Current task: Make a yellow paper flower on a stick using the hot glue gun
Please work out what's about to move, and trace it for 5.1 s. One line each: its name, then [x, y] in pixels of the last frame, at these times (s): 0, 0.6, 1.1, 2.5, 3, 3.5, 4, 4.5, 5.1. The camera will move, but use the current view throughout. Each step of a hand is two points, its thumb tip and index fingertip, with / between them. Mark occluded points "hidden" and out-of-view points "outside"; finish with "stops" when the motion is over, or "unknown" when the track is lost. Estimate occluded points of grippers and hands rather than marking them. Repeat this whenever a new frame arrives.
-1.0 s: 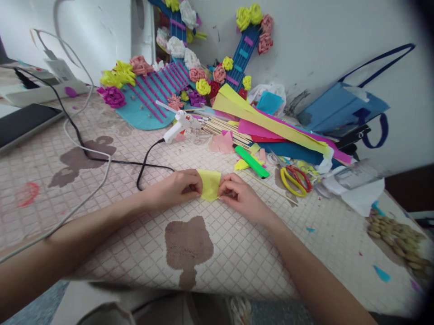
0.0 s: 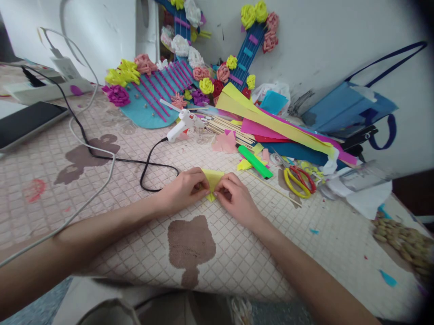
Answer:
left hand: [207, 191]/[208, 192] [203, 191]/[202, 195] [207, 189]/[208, 192] [208, 193]/[209, 193] [206, 205]/[209, 192] [207, 194]/[209, 190] [202, 199]/[204, 200] [202, 194]/[204, 197] [206, 191]/[207, 194]
right hand: [218, 193]/[217, 195] [219, 194]/[218, 195] [218, 193]/[217, 195] [218, 195]/[216, 194] [217, 199]/[216, 194] [214, 198]/[215, 191] [223, 202]/[221, 201] [223, 199]/[222, 199] [221, 196]/[220, 196]

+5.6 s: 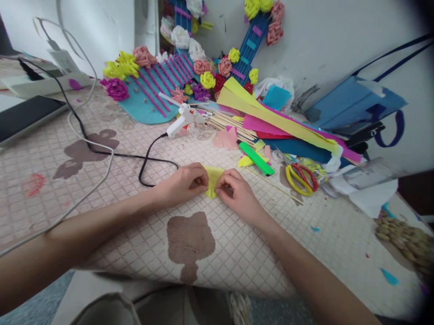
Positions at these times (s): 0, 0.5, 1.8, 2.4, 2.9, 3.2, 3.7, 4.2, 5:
left hand: [205, 187]/[207, 189] [206, 187]/[207, 189] [208, 191]/[208, 190] [205, 200]/[209, 189] [203, 191]/[210, 186] [203, 194]/[204, 195] [204, 188]/[206, 191] stops

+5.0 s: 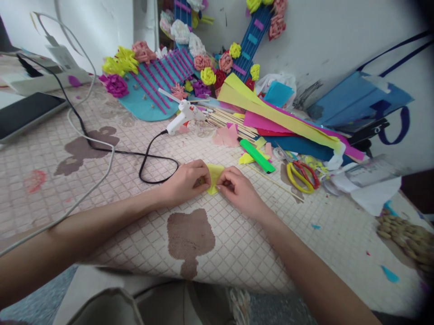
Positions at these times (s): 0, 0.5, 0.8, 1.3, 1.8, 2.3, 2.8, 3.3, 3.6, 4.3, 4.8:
right hand: [220, 188]/[219, 189] [219, 188]/[218, 188] [219, 188]/[218, 187] [218, 188]/[216, 189] [217, 190]/[216, 188] [216, 190]/[216, 188] [215, 190]/[216, 187] [214, 189]/[216, 188] [211, 194]/[216, 188] [211, 195]/[216, 188] [219, 187]/[218, 187]

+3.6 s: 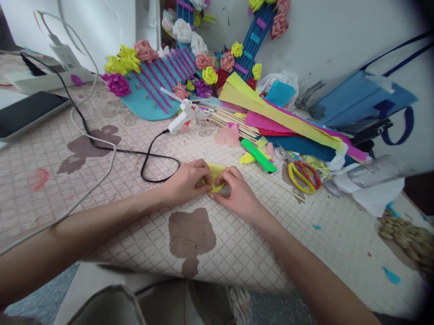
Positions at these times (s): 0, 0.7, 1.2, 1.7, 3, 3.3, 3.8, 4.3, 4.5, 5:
right hand: [212, 194]/[217, 187] [213, 194]/[218, 187] [221, 186]/[219, 186] [222, 188]/[218, 188] [221, 187]/[218, 186] [221, 187]/[218, 186] [221, 187]/[218, 187] [220, 188]/[218, 188] [220, 188]/[218, 188] [214, 189]/[217, 188]

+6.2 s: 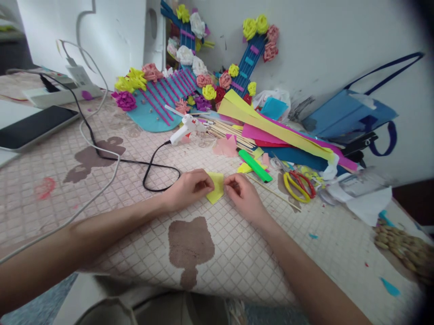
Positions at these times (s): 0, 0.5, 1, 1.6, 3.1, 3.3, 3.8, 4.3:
small yellow crepe paper piece: [216, 187] [214, 187] [211, 178] [208, 206] [215, 189] [214, 189] [211, 188] [212, 191]
left hand: [210, 189]/[212, 191] [207, 190]/[210, 186] [210, 183]/[211, 176] [208, 204]/[204, 204] [206, 196]/[207, 201] [206, 197]/[206, 200] [203, 195]/[203, 199] [202, 198]/[204, 201]
right hand: [228, 188]/[225, 185] [225, 185]/[219, 180] [228, 185]/[221, 176] [216, 196]/[213, 180] [227, 201]/[221, 198] [225, 202]/[221, 202] [223, 200]/[219, 201] [223, 204]/[220, 205]

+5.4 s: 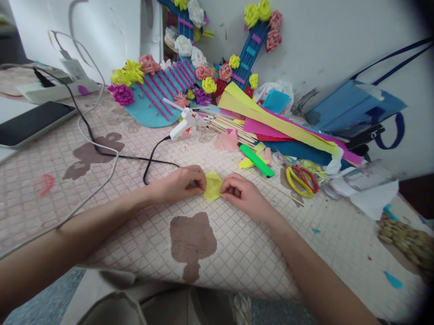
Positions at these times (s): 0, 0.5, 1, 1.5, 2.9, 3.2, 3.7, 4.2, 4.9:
left hand: [201, 190]/[203, 194] [206, 189]/[207, 192] [205, 189]/[206, 192] [206, 189]/[207, 191] [208, 198]/[209, 191] [209, 203]/[209, 191] [200, 184]/[204, 179] [216, 194]/[214, 192] [208, 190]/[213, 184]
right hand: [224, 195]/[222, 196] [220, 194]/[220, 195] [219, 193]/[220, 195] [219, 193]/[219, 194] [215, 201]/[217, 194] [215, 193]/[216, 194] [213, 195]/[217, 192] [215, 196]/[219, 188] [230, 178]/[228, 180]

